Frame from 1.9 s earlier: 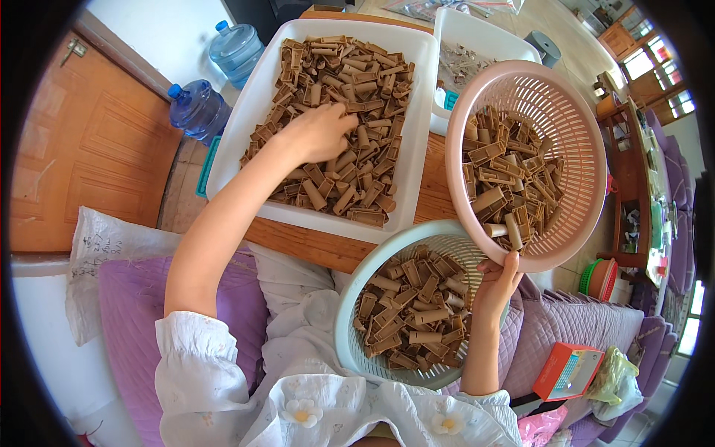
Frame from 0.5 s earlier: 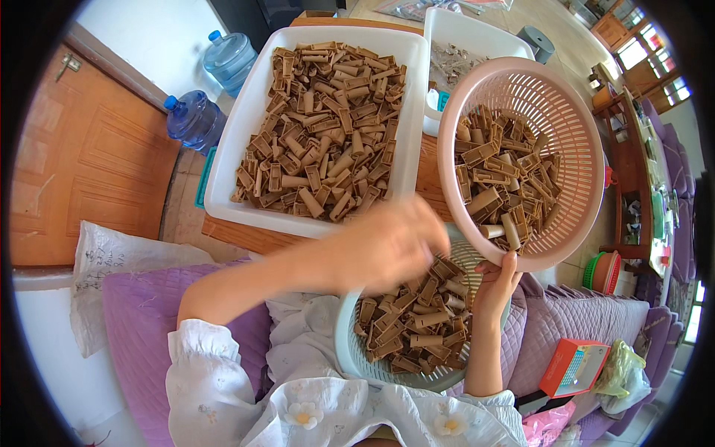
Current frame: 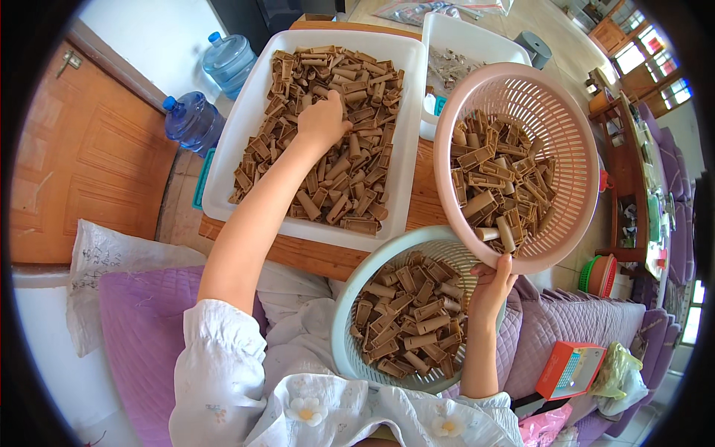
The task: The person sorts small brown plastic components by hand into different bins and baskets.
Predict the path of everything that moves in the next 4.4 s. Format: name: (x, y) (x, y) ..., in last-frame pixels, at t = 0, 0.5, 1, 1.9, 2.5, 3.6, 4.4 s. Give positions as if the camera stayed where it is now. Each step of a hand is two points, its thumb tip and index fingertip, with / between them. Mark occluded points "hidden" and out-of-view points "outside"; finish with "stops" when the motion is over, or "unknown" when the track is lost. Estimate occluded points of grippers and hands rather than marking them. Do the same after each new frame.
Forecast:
pink plastic basket of brown parts: (517, 168) (515, 168) (514, 168) (517, 169) (516, 169) (515, 167) (535, 84)
left hand: (349, 118)/(333, 105) (366, 127)/(368, 117) (359, 111)/(358, 103) (405, 247)/(428, 228) (331, 99)/(342, 93) (322, 97)/(323, 98) (340, 122)/(335, 117)
right hand: (508, 256)/(505, 252) (505, 258)/(504, 255) (505, 258)/(504, 255) (509, 257)/(505, 252) (506, 258)/(505, 254) (508, 256)/(503, 253) (573, 159)/(567, 149)

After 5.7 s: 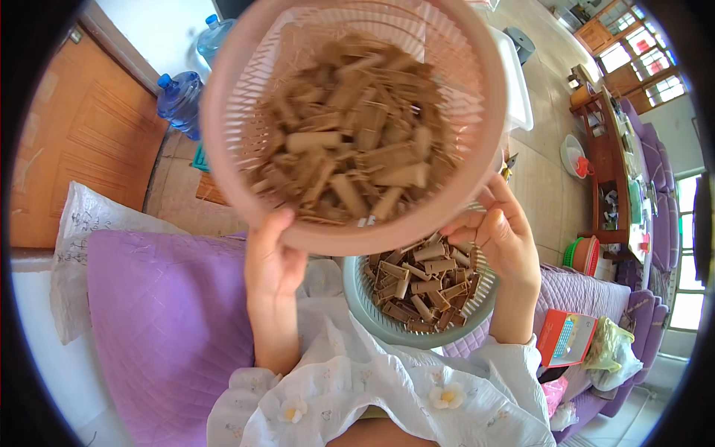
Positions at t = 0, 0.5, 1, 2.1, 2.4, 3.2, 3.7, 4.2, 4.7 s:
pink plastic basket of brown parts: (353, 117) (65, 249) (86, 301) (120, 223) (143, 191) (147, 191) (152, 192) (160, 191) (154, 188)
brown plastic half-shell piece: hidden hidden hidden (450, 218) (276, 103) (187, 167) stops
left hand: (292, 211)/(287, 182) (108, 370)/(100, 347) (119, 400)/(108, 374) (116, 363)/(103, 334) (116, 321)/(110, 286) (113, 329)/(108, 296) (115, 334)/(113, 301) (119, 339)/(119, 307) (119, 337)/(118, 305)
right hand: (499, 201)/(477, 165) (400, 137)/(396, 126) (437, 264)/(432, 246) (439, 228)/(450, 213) (191, 155)/(187, 119) (365, 91)/(370, 79) (378, 89)/(373, 85) (363, 61)/(364, 53) (350, 66)/(356, 59)

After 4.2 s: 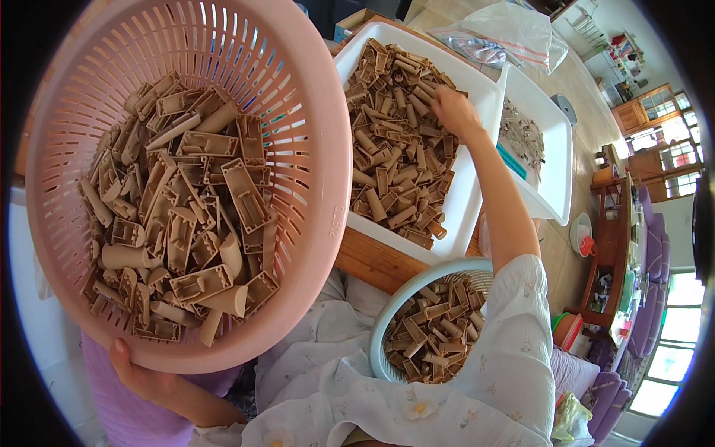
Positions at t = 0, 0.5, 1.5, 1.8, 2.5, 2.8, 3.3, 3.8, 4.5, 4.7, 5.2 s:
pink plastic basket of brown parts: (188, 184) (182, 180) (183, 173) (187, 179) (191, 182) (192, 183) (191, 182) (194, 179) (185, 175) (185, 172) (164, 176)
handful of brown plastic parts: hidden hidden hidden hidden (416, 44) (414, 55) (402, 61) (407, 61) (517, 242) (496, 291) (471, 336)
left hand: (114, 345)/(115, 304) (114, 343)/(115, 302) (116, 334)/(118, 294) (116, 340)/(118, 302) (115, 351)/(116, 312) (115, 352)/(115, 313) (117, 350)/(118, 309) (119, 345)/(120, 305) (114, 326)/(118, 289) (104, 316)/(109, 284) (90, 307)/(79, 283)
right hand: (434, 105)/(437, 97) (419, 106)/(426, 100) (402, 102)/(416, 90) (404, 83)/(413, 80) (411, 52)/(418, 45) (415, 59)/(420, 49) (399, 69)/(407, 61) (406, 70)/(414, 62) (552, 246)/(505, 219) (517, 305)/(492, 285) (490, 345)/(468, 327)

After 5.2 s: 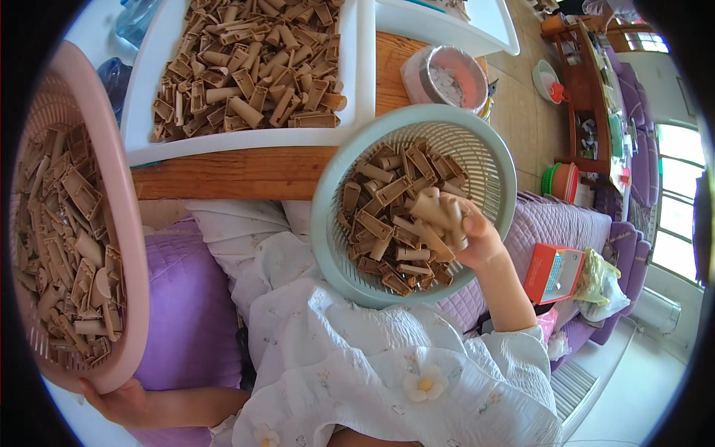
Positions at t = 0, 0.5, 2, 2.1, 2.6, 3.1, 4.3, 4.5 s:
handful of brown plastic parts: (437, 221) (455, 225) (424, 155) (421, 156) (412, 160) (424, 167) hidden hidden
left hand: (89, 379)/(73, 366) (81, 385)/(68, 355) (77, 373)/(70, 352) (78, 372)/(68, 352) (74, 375)/(72, 351) (73, 376)/(72, 351) (85, 375)/(78, 349) (92, 378)/(78, 348)
right hand: (468, 226)/(431, 209) (485, 230)/(456, 223) (425, 162)/(427, 146) (430, 164)/(427, 149) (423, 167)/(422, 148) (463, 186)/(464, 174) (367, 228)/(360, 221) (374, 220)/(368, 213)

